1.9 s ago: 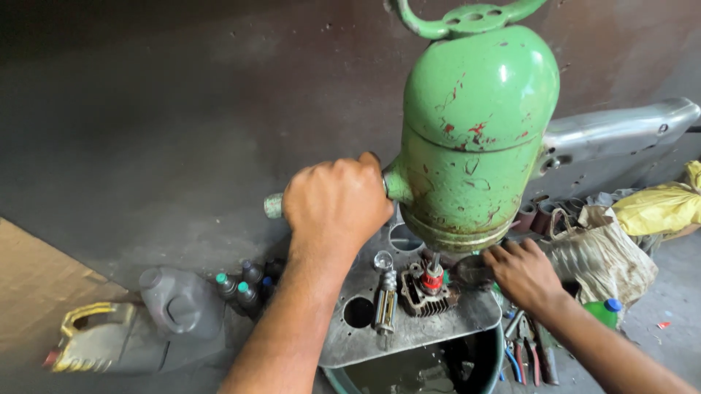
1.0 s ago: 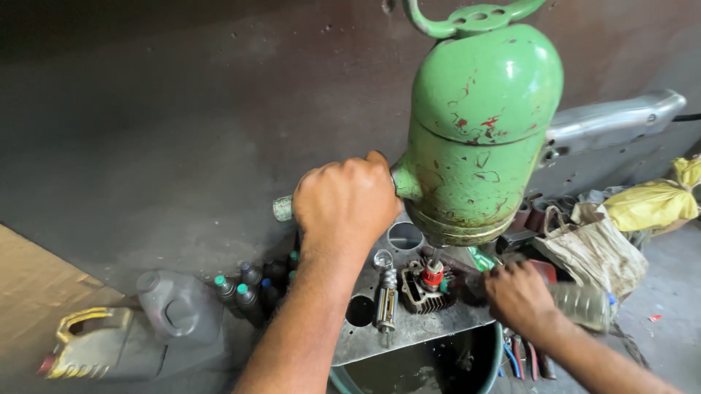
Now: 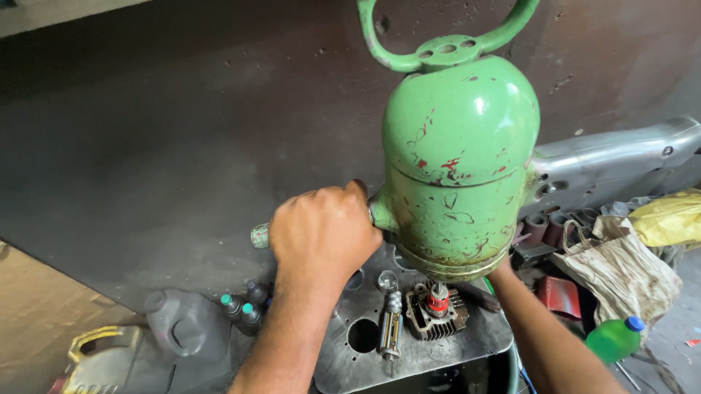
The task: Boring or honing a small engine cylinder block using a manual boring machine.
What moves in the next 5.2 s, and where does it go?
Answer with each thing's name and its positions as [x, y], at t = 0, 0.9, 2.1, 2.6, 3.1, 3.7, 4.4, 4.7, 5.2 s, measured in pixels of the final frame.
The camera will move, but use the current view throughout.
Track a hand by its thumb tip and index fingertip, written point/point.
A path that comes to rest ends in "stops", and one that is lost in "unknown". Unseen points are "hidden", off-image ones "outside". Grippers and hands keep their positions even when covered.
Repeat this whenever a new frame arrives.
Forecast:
green honing drill machine: [458, 170] [455, 170] [451, 200] [452, 220] [456, 235] [456, 200] [464, 168] [469, 156] [461, 162]
cylindrical hone with red top: [437, 301] [429, 332] [430, 339] [431, 349] [428, 345] [426, 345] [426, 343] [427, 344] [426, 349]
left hand: [352, 210]/[352, 210] [350, 226]/[345, 226] [346, 241]/[345, 240] [354, 261]/[348, 259] [357, 270]/[357, 273] [349, 251]/[346, 250] [348, 233]/[340, 226] [345, 224]/[338, 217] [334, 218]/[327, 211]
right hand: [481, 227]/[484, 216] [544, 163]/[539, 138] [562, 201]/[556, 185] [558, 224]/[553, 198] [547, 231]/[538, 204] [547, 201]/[540, 171] [557, 175]/[545, 130] [569, 165]/[557, 127] [578, 172]/[590, 158]

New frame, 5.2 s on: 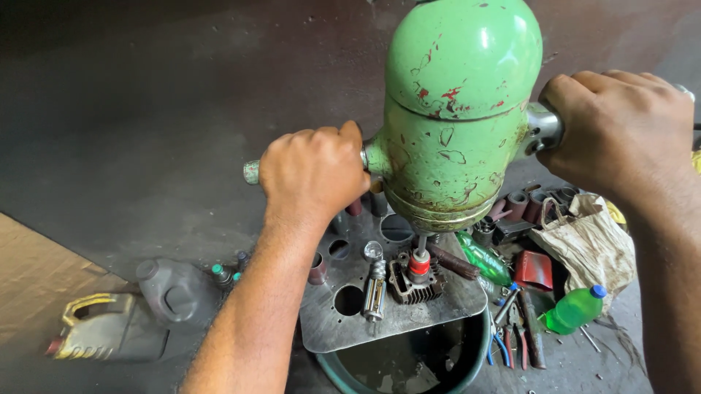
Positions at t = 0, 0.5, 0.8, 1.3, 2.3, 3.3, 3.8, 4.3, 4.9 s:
green honing drill machine: [457, 112] [447, 141] [445, 157] [444, 178] [452, 156] [456, 119] [454, 144] [451, 171] [458, 198]
cylindrical hone with red top: [418, 265] [418, 274] [419, 281] [422, 287] [422, 289] [415, 282] [414, 289] [419, 301] [425, 309]
left hand: [345, 161]/[340, 153] [346, 178]/[341, 172] [350, 191]/[345, 184] [353, 209]/[346, 203] [354, 203]/[349, 197] [337, 170]/[335, 158] [344, 187]/[337, 177] [344, 209]/[337, 202] [356, 229]/[353, 229]
right hand: [552, 123]/[561, 110] [549, 147]/[555, 142] [544, 165]/[547, 153] [537, 193]/[543, 172] [548, 158]/[537, 136] [553, 138]/[562, 116] [560, 157]/[568, 152] [567, 181]/[561, 171] [549, 203]/[551, 182]

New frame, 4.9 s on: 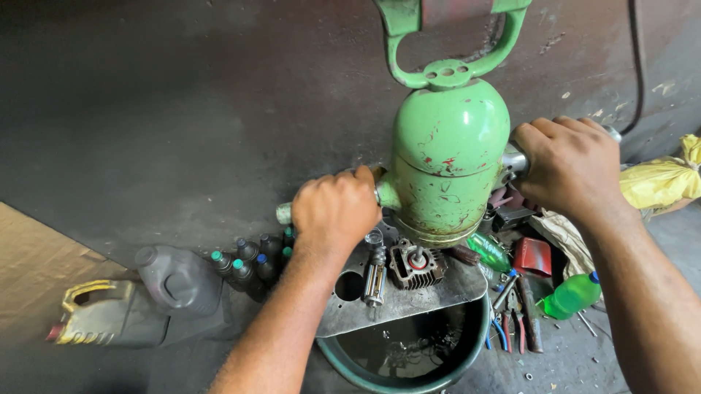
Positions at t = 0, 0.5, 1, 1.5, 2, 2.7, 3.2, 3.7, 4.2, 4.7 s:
green honing drill machine: [447, 164] [451, 155] [450, 132] [454, 117] [457, 107] [460, 116] [454, 140] [453, 161] [460, 176] [458, 143]
left hand: [358, 192]/[355, 193] [365, 195]/[361, 196] [358, 176]/[354, 175] [361, 167]/[351, 156] [360, 160]/[352, 150] [356, 161]/[354, 156] [355, 178]/[352, 174] [360, 192]/[355, 190] [371, 212]/[368, 209] [361, 185]/[355, 181]
right hand: [527, 168]/[527, 149] [518, 154]/[512, 127] [523, 137]/[517, 102] [535, 126]/[532, 100] [540, 124]/[538, 88] [538, 128]/[541, 102] [544, 139]/[547, 132] [535, 162]/[544, 152] [527, 176]/[530, 149] [529, 152]/[532, 120]

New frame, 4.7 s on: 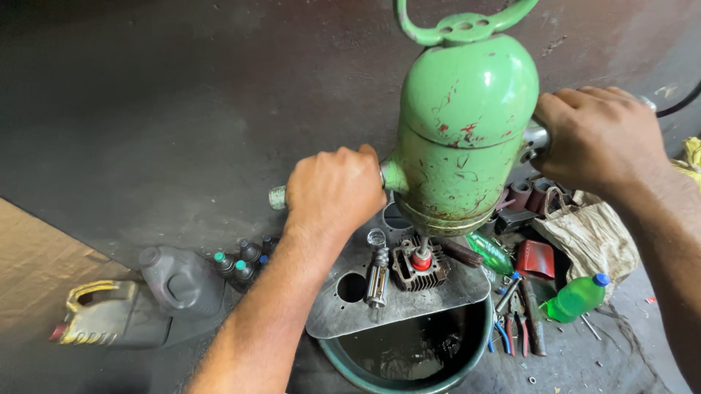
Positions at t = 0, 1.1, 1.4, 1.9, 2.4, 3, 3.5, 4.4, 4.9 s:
green honing drill machine: [462, 137] [466, 113] [464, 116] [444, 129] [455, 112] [469, 164] stops
clear plastic bottle with green cap: hidden hidden hidden hidden [438, 206] [438, 206] [481, 218] [564, 242] [572, 359]
cylindrical hone with red top: [422, 259] [420, 247] [421, 250] [417, 264] hidden hidden [442, 259] [359, 304] [326, 303]
left hand: [363, 179]/[357, 174] [361, 158]/[359, 159] [360, 159]/[358, 159] [372, 107]/[370, 105] [385, 140]/[374, 95] [427, 279]/[416, 255] [446, 279]/[425, 258] [376, 279]/[363, 267] [450, 328]/[429, 282]
right hand: [535, 146]/[538, 114] [515, 141]/[535, 87] [516, 151]/[542, 96] [489, 266]/[535, 174] [438, 273]/[420, 257] [445, 261]/[443, 244] [484, 207]/[481, 185] [555, 267]/[569, 238] [532, 333]/[525, 310]

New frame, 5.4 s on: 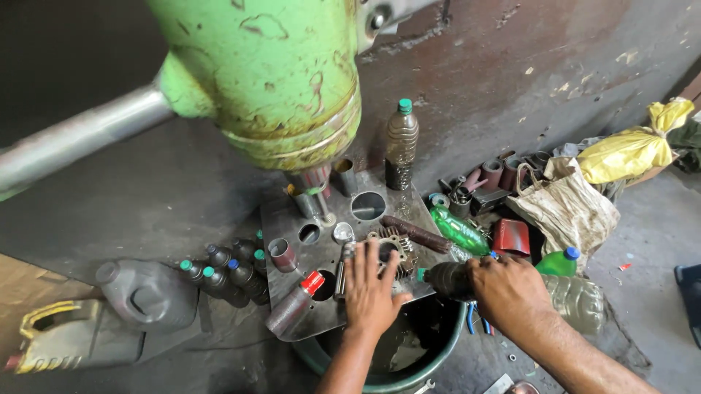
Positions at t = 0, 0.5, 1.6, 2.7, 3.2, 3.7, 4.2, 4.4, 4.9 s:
clear plastic bottle with green cap: [517, 290] [501, 254] [495, 277] [521, 251] [516, 254] [514, 278] [534, 304] [540, 301] [530, 267]
left hand: [405, 291]/[383, 248] [406, 270]/[383, 235] [404, 279]/[381, 250] [418, 249]/[392, 217] [376, 250]/[380, 256] [381, 256]/[381, 263] [387, 259]/[395, 251] [391, 256]/[394, 249] [395, 241]/[397, 236]
right hand: [485, 284]/[480, 270] [476, 257]/[469, 245] [472, 273]/[465, 257] [490, 253]/[486, 244] [486, 255]/[479, 243] [479, 273]/[474, 259] [489, 288]/[481, 269] [494, 287]/[485, 267] [487, 265]/[482, 250]

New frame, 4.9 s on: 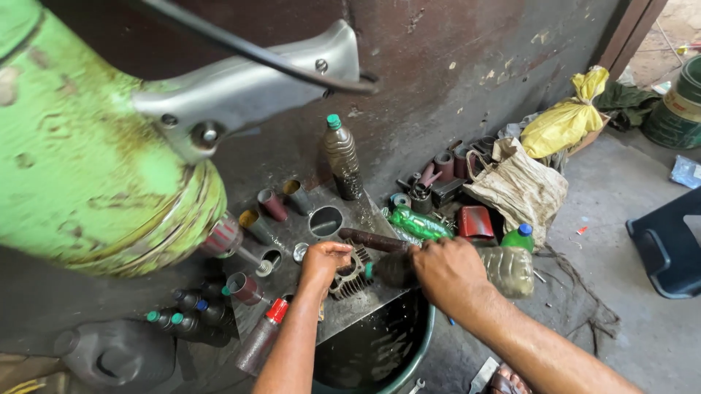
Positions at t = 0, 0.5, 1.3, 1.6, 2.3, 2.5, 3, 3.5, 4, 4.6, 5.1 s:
clear plastic bottle with green cap: [451, 270] [452, 254] [449, 298] [443, 314] [428, 263] [449, 261] [445, 263] [447, 295] [458, 323] [458, 290] [450, 246]
small silver piston: [300, 252] [300, 252] hidden hidden [301, 247] [323, 240] [343, 257] [338, 274] [339, 297] [342, 288] [342, 224]
left hand: [347, 255]/[349, 249] [356, 243]/[360, 232] [310, 289]/[315, 292] [320, 297]/[318, 306] [312, 254]/[299, 251] [329, 247]/[321, 229] [346, 276]/[353, 248] [342, 285]/[338, 263] [337, 273]/[345, 286] [363, 277]/[352, 287] [354, 235]/[354, 225]
right hand: [427, 267]/[421, 252] [435, 252]/[423, 235] [422, 294]/[421, 283] [417, 310]/[413, 294] [422, 287]/[418, 245] [431, 261]/[421, 243] [426, 262]/[416, 246] [425, 292]/[418, 276] [432, 318]/[426, 303] [434, 286]/[431, 275] [437, 261]/[437, 237]

